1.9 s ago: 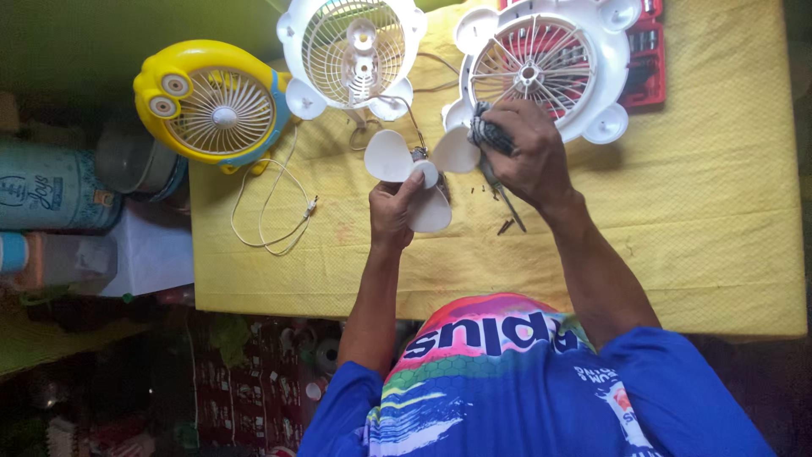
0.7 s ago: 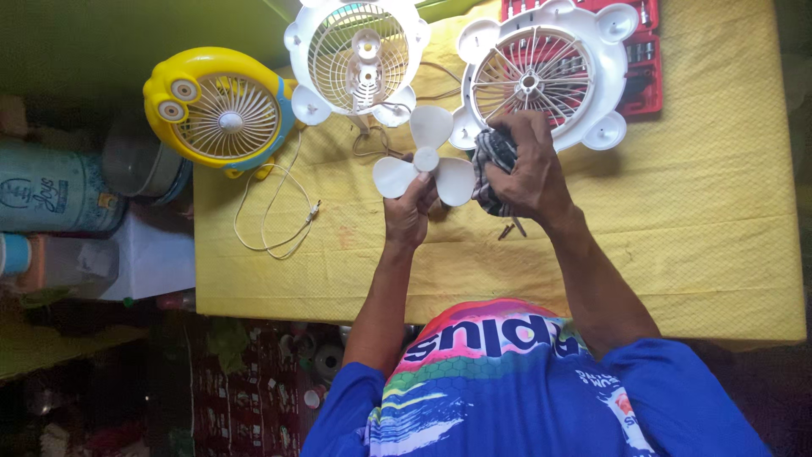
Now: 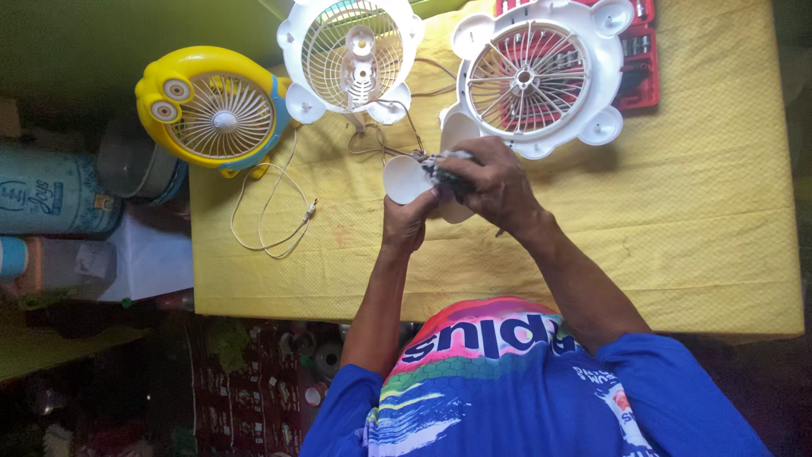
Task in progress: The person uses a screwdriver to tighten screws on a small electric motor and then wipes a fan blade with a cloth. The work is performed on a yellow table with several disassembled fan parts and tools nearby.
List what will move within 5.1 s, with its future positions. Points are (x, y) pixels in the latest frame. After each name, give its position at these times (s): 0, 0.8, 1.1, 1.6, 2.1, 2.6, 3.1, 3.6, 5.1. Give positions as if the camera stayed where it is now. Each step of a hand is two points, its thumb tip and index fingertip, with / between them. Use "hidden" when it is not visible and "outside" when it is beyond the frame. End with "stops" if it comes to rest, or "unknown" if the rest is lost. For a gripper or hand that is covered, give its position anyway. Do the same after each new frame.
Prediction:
white three-blade fan propeller: (438, 170) (432, 176) (434, 179) (440, 186) (439, 187) (433, 186) (431, 180) (432, 180) (442, 155)
black and white plaid cloth: (452, 175) (460, 170) (471, 163) (463, 169) (485, 155) (478, 166) (458, 176) (467, 181) (495, 177)
left hand: (437, 190)/(429, 163) (417, 185)/(421, 168) (421, 187)/(424, 171) (424, 195)/(429, 175) (426, 195)/(429, 176) (421, 194)/(422, 176) (422, 193)/(416, 167) (419, 189)/(418, 171) (426, 190)/(419, 161)
right hand: (447, 185)/(444, 161) (461, 176)/(452, 164) (468, 170)/(468, 148) (457, 172)/(458, 159) (467, 169)/(476, 150) (472, 168)/(472, 150) (456, 187)/(450, 168) (462, 183)/(461, 169) (493, 157)/(505, 142)

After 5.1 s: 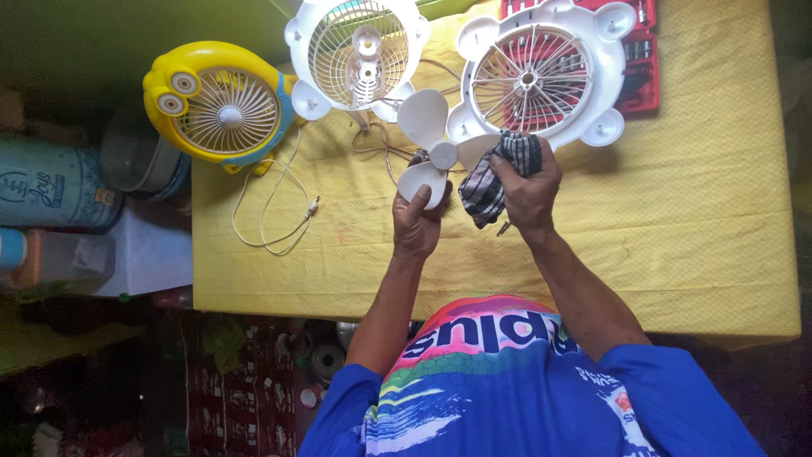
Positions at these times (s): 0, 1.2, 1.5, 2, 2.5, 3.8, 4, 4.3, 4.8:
white three-blade fan propeller: (443, 155) (429, 178) (436, 184) (445, 193) (447, 199) (441, 191) (442, 193) (447, 195) (448, 189)
black and white plaid cloth: (495, 176) (476, 198) (469, 175) (457, 168) (471, 166) (463, 167) (497, 149) (483, 169) (492, 167)
left hand: (427, 189)/(420, 161) (416, 184)/(402, 166) (422, 186)/(412, 174) (430, 195)/(428, 182) (431, 197)/(428, 182) (425, 193)/(420, 179) (427, 194)/(418, 178) (431, 196)/(423, 179) (447, 197)/(437, 175)
right hand: (493, 157)/(505, 142) (471, 190)/(472, 168) (466, 178)/(469, 149) (459, 167)/(455, 157) (459, 166)/(460, 149) (457, 178)/(458, 158) (474, 157)/(487, 131) (468, 169)/(476, 142) (481, 162)/(495, 141)

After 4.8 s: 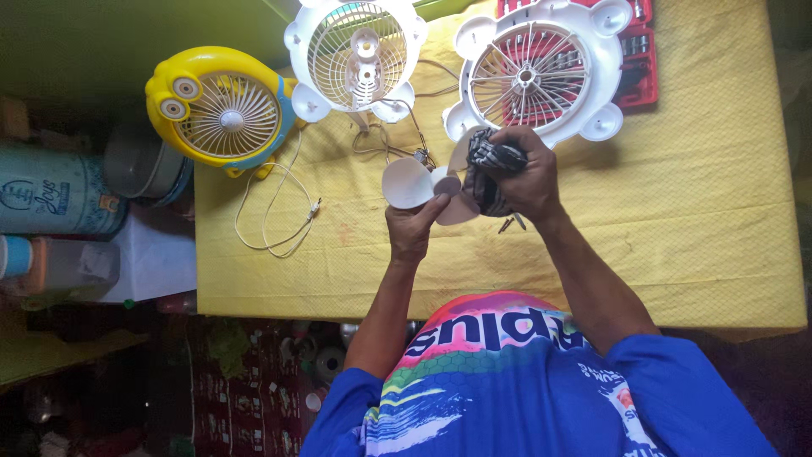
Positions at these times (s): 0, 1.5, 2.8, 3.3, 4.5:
white three-blade fan propeller: (447, 188) (435, 184) (438, 198) (442, 158) (447, 190)
black and white plaid cloth: (490, 165) (505, 162) (506, 200) (489, 195) (472, 178)
left hand: (446, 196)/(436, 174) (437, 204)/(438, 189) (435, 214)/(429, 198) (428, 192)/(431, 169) (436, 193)/(427, 178)
right hand: (478, 160)/(492, 139) (493, 153)/(493, 130) (481, 191)/(475, 178) (472, 182)/(476, 166) (463, 177)/(467, 152)

